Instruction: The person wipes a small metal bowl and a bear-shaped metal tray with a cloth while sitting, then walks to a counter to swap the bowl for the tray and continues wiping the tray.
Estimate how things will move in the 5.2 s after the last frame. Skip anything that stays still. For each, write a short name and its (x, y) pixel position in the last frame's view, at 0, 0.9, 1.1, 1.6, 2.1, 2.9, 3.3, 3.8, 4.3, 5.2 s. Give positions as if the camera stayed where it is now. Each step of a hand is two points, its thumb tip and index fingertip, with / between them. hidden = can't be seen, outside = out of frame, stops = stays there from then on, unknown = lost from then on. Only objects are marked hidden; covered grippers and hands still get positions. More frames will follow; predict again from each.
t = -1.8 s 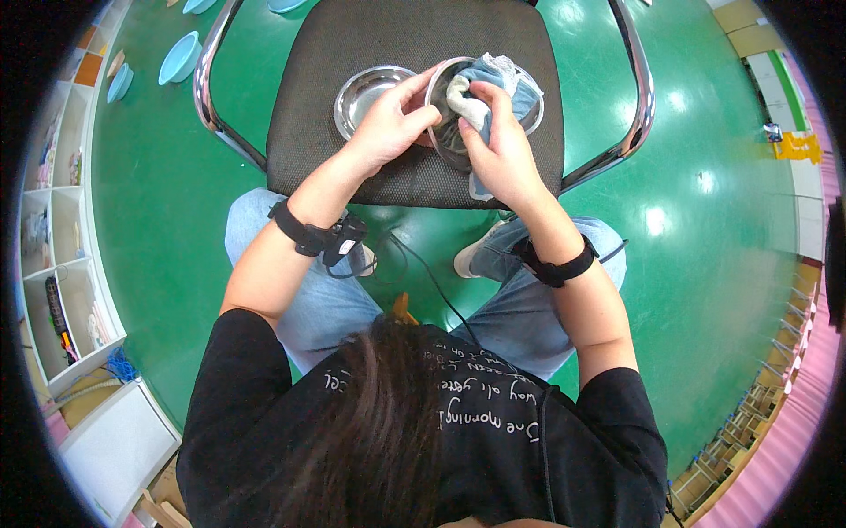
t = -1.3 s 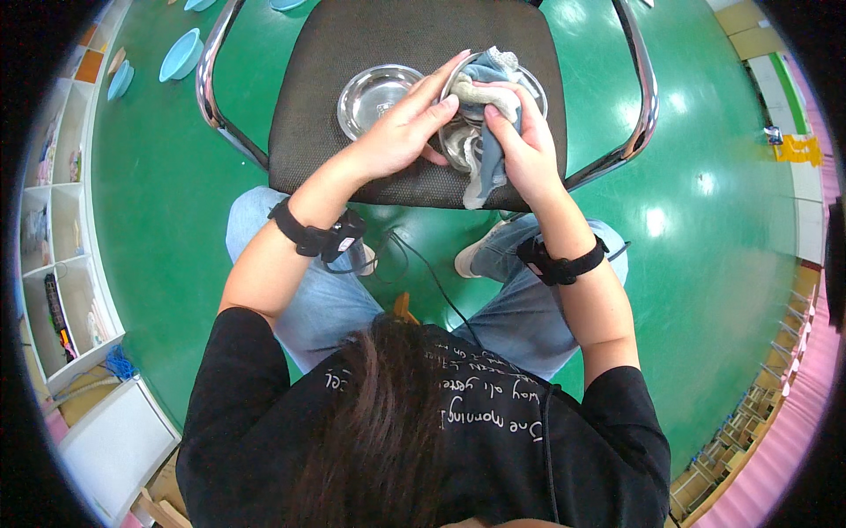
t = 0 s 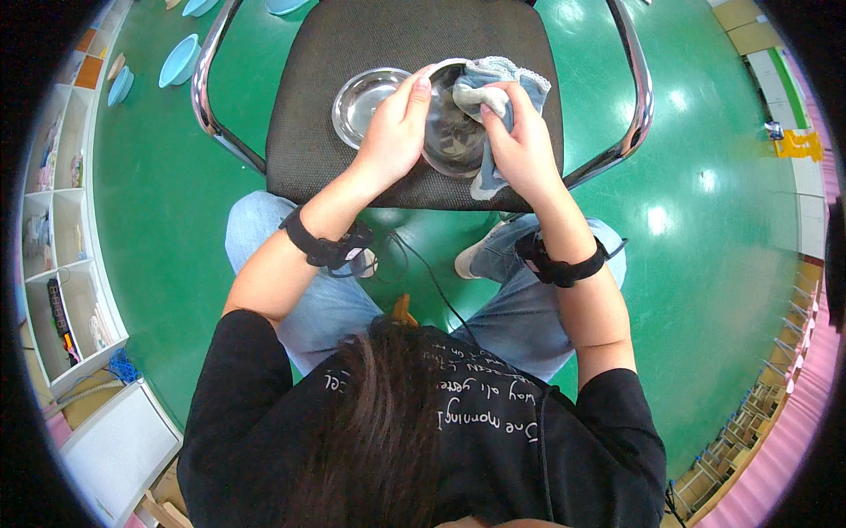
blue and white cloth: (500, 100) (451, 180) (464, 160) (478, 126) (448, 171) (558, 89) (480, 81) (510, 122) (501, 128) (486, 138)
small steel bowl: (460, 117) (448, 146) (449, 142) (452, 130) (447, 143) (447, 130) (445, 103) (459, 122) (462, 128) (444, 160)
left hand: (425, 80)/(441, 72) (440, 94)/(457, 103) (434, 94)/(449, 101) (426, 79)/(451, 81) (434, 88)/(460, 105) (418, 81)/(437, 84) (390, 62)/(419, 57) (430, 93)/(449, 63) (435, 92)/(452, 74) (443, 123)/(455, 107)
right hand: (484, 109)/(486, 94) (454, 184)/(445, 168) (474, 152)/(471, 135) (497, 101)/(495, 90) (454, 139)/(437, 131) (615, 84)/(620, 75) (483, 119)/(479, 79) (505, 96)/(505, 73) (496, 105)/(506, 86) (476, 139)/(488, 96)

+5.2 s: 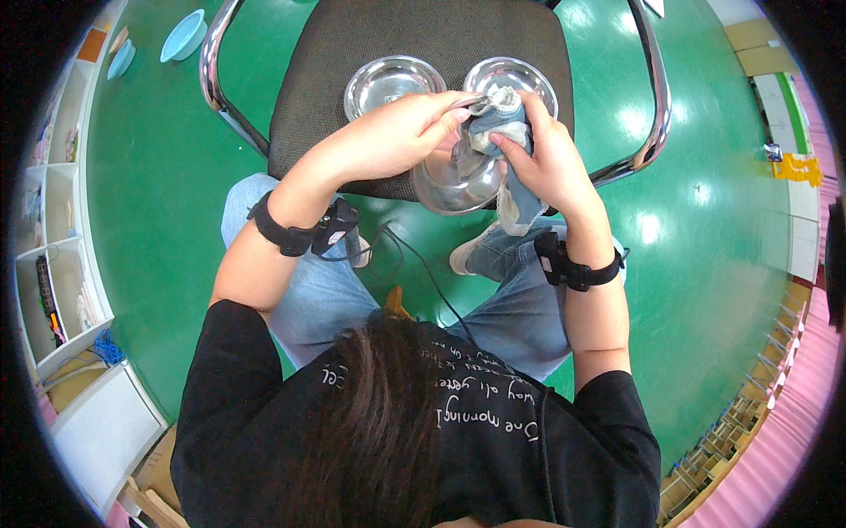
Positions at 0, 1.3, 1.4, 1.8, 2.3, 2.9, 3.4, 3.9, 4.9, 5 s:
blue and white cloth: (505, 137) (519, 130) (520, 130) (518, 129) (491, 143) (519, 130) (515, 128) (549, 125) stops
small steel bowl: (461, 156) (491, 93) (490, 96) (483, 109) (453, 169) (493, 87) (474, 123) (507, 100) (515, 101) (514, 99)
left hand: (466, 119)/(477, 103) (449, 108)/(466, 61) (446, 109)/(467, 61) (435, 111)/(463, 66) (417, 158)/(456, 121) (459, 107)/(454, 57) (428, 116)/(458, 79) (435, 80)/(440, 57) (362, 82)/(355, 68) (365, 81)/(359, 69)
right hand: (496, 137)/(511, 96) (524, 93)/(533, 77) (523, 94)/(535, 75) (514, 102)/(539, 80) (487, 152)/(485, 107) (528, 92)/(535, 83) (510, 111)/(533, 80) (554, 87)/(578, 77) (555, 97)/(577, 80) (555, 97)/(577, 78)

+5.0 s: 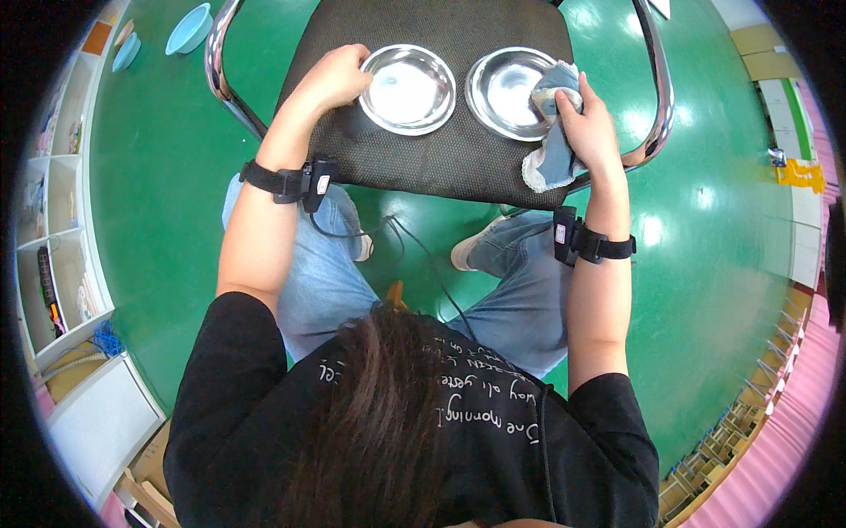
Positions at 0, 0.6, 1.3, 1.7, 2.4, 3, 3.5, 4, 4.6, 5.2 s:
blue and white cloth: (554, 121) (566, 83) (481, 112) (467, 150) (562, 90) (540, 126) (511, 223) (532, 155) (568, 107) (567, 110)
small steel bowl: (407, 90) (413, 66) (470, 119) (453, 123) (461, 73) (492, 114) (492, 133) (451, 79) (498, 88) (498, 94)
left hand: (367, 74)/(361, 62) (377, 43)/(381, 34) (453, 70)/(464, 68) (441, 69)/(454, 82) (410, 40)/(427, 45) (467, 99)/(465, 89) (463, 93)/(459, 40) (417, 53)/(408, 33) (462, 72)/(455, 53) (459, 76)/(451, 66)
right hand: (557, 92)/(579, 74) (588, 73)/(603, 59) (477, 112)/(470, 88) (458, 133)/(451, 120) (600, 81)/(598, 72) (561, 85)/(521, 70) (509, 98)/(479, 90) (533, 93)/(491, 94) (610, 80)/(589, 69) (614, 81)/(594, 69)

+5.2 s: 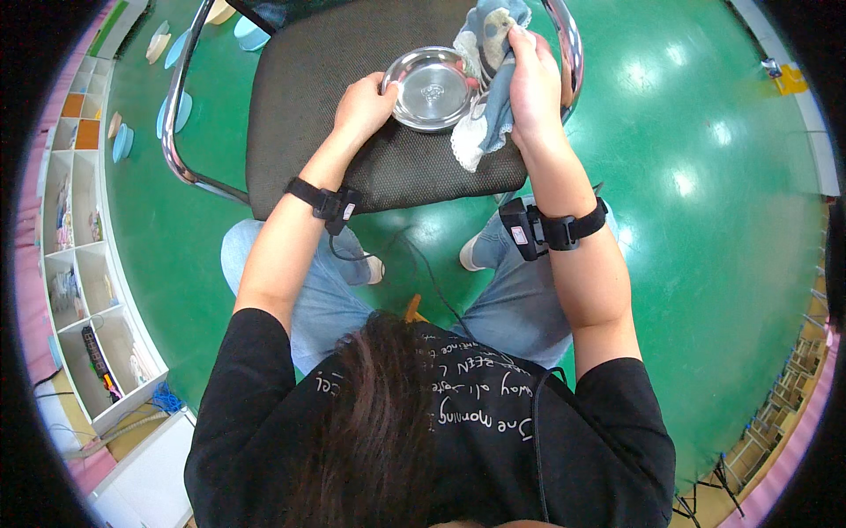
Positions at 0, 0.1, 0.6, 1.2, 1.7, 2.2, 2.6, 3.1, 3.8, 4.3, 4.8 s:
blue and white cloth: (488, 79) (487, 80) (476, 96) (457, 85) (436, 155) (453, 174) (464, 198) (473, 180) (460, 124) (422, 92) (454, 106)
small steel bowl: (431, 90) (430, 89) (433, 87) (390, 93) (382, 93) (395, 103) (404, 124) (390, 119) (364, 100) (376, 107) (392, 112)
left hand: (395, 85)/(389, 78) (395, 85)/(388, 80) (402, 91)/(397, 85) (356, 89)/(368, 89) (332, 102)/(341, 80) (345, 110)/(354, 87) (352, 113)/(358, 95) (344, 111)/(353, 105) (329, 110)/(331, 99) (346, 117)/(349, 107) (354, 122)/(352, 99)
right hand: (519, 27)/(502, 26) (519, 25)/(506, 26) (502, 52)/(504, 52) (489, 47)/(473, 46) (448, 68)/(411, 69) (461, 73)/(421, 74) (438, 100)/(409, 109) (426, 104)/(392, 132) (457, 76)/(419, 97) (424, 89)/(438, 62) (461, 73)/(456, 67)

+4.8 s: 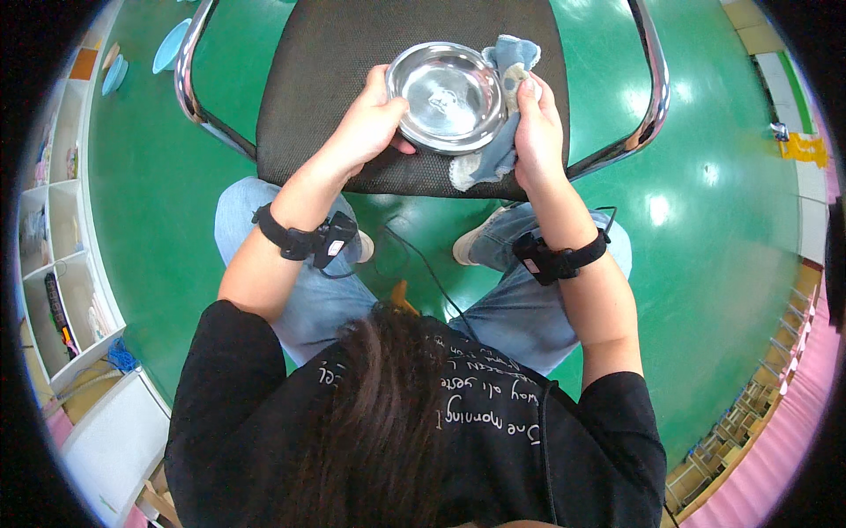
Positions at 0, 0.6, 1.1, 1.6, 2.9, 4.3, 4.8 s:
blue and white cloth: (506, 108) (489, 121) (491, 132) (486, 122) (425, 72) (407, 91) (485, 130)
small steel bowl: (446, 98) (432, 112) (430, 113) (433, 131) (441, 126) (450, 131) (440, 129)
left hand: (405, 98)/(403, 73) (401, 87)/(387, 63) (399, 108)/(394, 68) (416, 101)/(433, 70) (411, 95)/(412, 78) (411, 120)/(405, 124) (415, 94)/(393, 93)
right hand: (526, 80)/(516, 71) (483, 87)/(499, 82) (480, 96)/(496, 98) (471, 98)/(484, 83) (442, 92)/(439, 57) (427, 106)/(402, 74) (462, 101)/(490, 83)

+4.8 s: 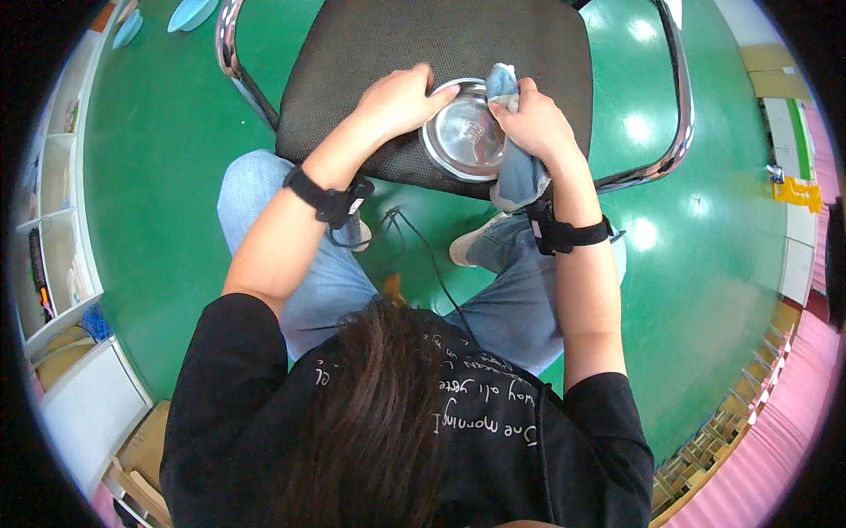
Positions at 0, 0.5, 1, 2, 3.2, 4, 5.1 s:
blue and white cloth: (512, 137) (497, 99) (518, 78) (466, 134) (471, 140) (484, 99) (463, 134)
small steel bowl: (471, 129) (476, 129) (476, 126) (480, 125) (481, 128) (491, 129) (482, 130)
left hand: (454, 91)/(429, 86) (444, 112)/(434, 99) (452, 92)/(439, 98) (445, 80)/(435, 92) (452, 84)/(443, 92) (465, 89)/(459, 95) (453, 87)/(447, 93)
right hand: (497, 106)/(522, 94) (492, 101)/(499, 72) (506, 85)/(519, 57) (456, 144)/(456, 129) (464, 151)/(461, 133) (486, 108)/(494, 93) (461, 135)/(463, 118)

